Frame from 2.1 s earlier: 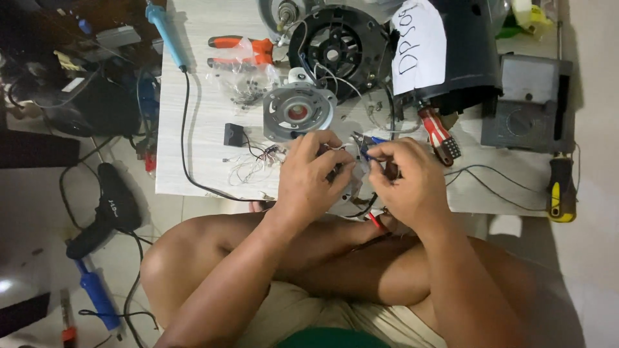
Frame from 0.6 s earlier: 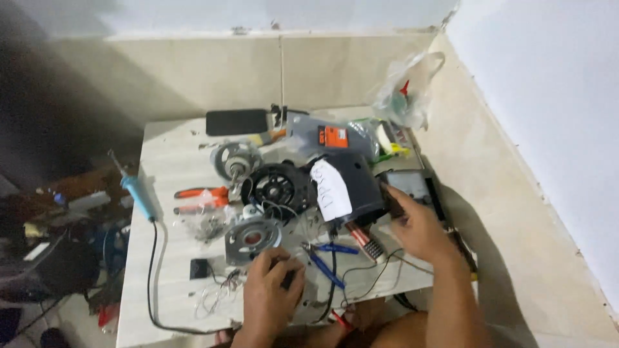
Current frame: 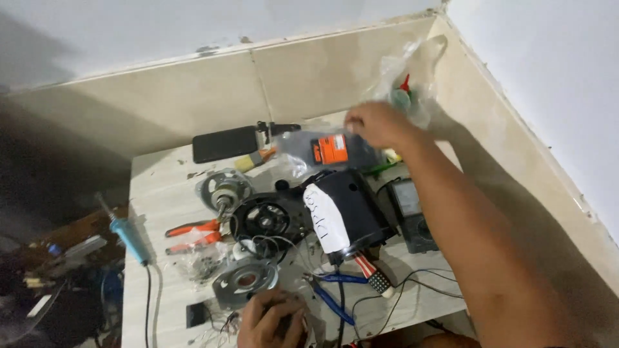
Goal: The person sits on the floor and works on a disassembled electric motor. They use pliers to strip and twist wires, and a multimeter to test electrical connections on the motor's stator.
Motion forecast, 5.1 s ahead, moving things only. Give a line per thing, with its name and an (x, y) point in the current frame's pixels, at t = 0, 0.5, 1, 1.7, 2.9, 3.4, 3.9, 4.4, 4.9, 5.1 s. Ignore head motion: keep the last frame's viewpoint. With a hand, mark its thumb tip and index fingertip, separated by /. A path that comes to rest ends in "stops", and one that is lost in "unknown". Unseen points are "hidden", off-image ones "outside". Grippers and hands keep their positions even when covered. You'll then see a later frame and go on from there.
clear plastic packet with orange label: (327, 150) (319, 110) (319, 117) hidden hidden hidden hidden hidden hidden hidden
flat metal cutter blade: hidden hidden hidden (418, 153) (304, 309) (303, 316) (313, 314) (306, 319) (306, 319) (305, 326)
right hand: (351, 125)/(347, 127) (344, 87)/(341, 90) (352, 166)/(350, 167) (433, 138)/(423, 116) (315, 309)/(313, 301) (311, 326)/(313, 314) (323, 316)/(324, 312) (314, 321)/(314, 317) (315, 322)/(315, 319) (314, 328)/(312, 328)

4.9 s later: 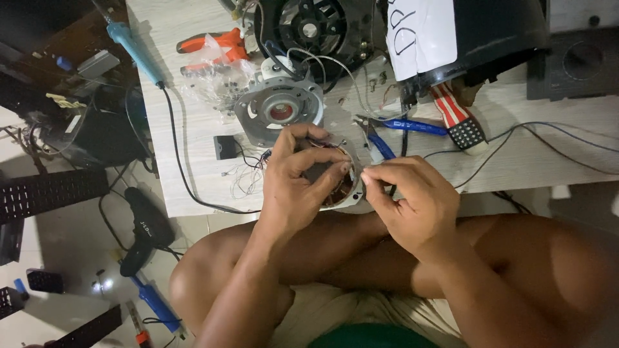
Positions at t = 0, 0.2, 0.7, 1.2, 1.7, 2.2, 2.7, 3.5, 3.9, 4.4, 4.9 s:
flat metal cutter blade: (355, 168) (352, 176) (366, 156) (377, 150) (374, 151) (375, 150) (356, 166) (351, 169) (356, 171) (436, 170) (513, 117)
left hand: (343, 163)/(343, 156) (341, 163)/(342, 156) (343, 163)/(342, 155) (343, 161)/(343, 156) (342, 162)/(342, 155) (342, 162)/(342, 155) (343, 163)/(341, 157) (341, 163)/(343, 157) (342, 164)/(342, 157) (344, 164)/(344, 157) (340, 175)/(338, 157)
right hand: (366, 173)/(367, 170) (363, 180)/(361, 179) (374, 175)/(381, 167) (383, 173)/(388, 161) (379, 175)/(387, 162) (381, 174)/(387, 161) (366, 171)/(367, 164) (367, 177)/(363, 175) (371, 176)/(367, 174) (448, 169)/(445, 164) (530, 128)/(527, 121)

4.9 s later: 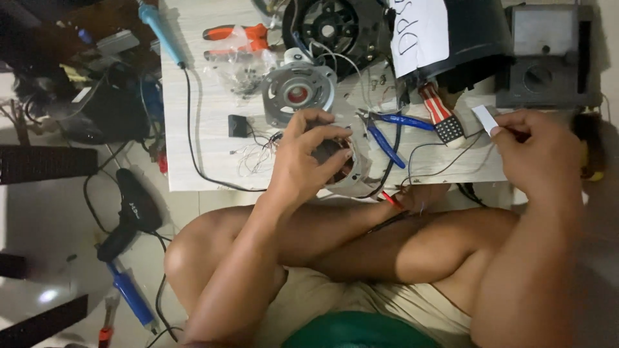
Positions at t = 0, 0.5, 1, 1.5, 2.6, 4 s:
motor stator with copper windings: (336, 162) (323, 159) (331, 155) stops
left hand: (346, 150)/(347, 133) (313, 135)/(311, 125) (344, 146)/(339, 133) (347, 142)/(344, 135) (338, 136)/(337, 135) (340, 133)/(331, 133)
right hand: (499, 129)/(496, 125) (394, 148)/(409, 135) (362, 138)/(363, 138) (367, 135)/(368, 135) (353, 122)/(355, 118) (356, 120)/(356, 119)

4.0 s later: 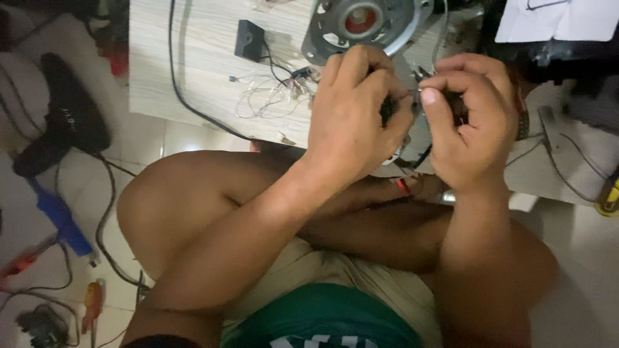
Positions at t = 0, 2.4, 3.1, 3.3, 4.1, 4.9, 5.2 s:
left hand: (404, 98)/(392, 96) (412, 84)/(404, 96) (417, 89)/(402, 95) (417, 89)/(401, 95) (413, 85)/(398, 94) (410, 85)/(407, 87) (415, 84)/(407, 90)

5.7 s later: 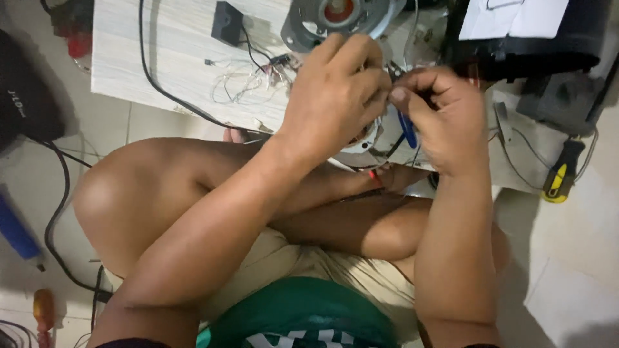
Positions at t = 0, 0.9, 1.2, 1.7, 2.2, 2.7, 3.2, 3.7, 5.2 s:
left hand: (385, 85)/(380, 87) (385, 88)/(379, 83) (381, 81)/(378, 82) (377, 81)/(373, 89) (377, 79)/(373, 85) (375, 83)/(371, 89) (383, 82)/(378, 84) (376, 85)/(376, 85) (385, 100)/(386, 86)
right hand: (397, 92)/(401, 88) (422, 83)/(408, 78) (420, 85)/(409, 79) (402, 94)/(405, 82) (423, 84)/(412, 82) (410, 90)/(407, 87) (421, 89)/(409, 89) (415, 96)/(411, 87) (422, 103)/(424, 85)

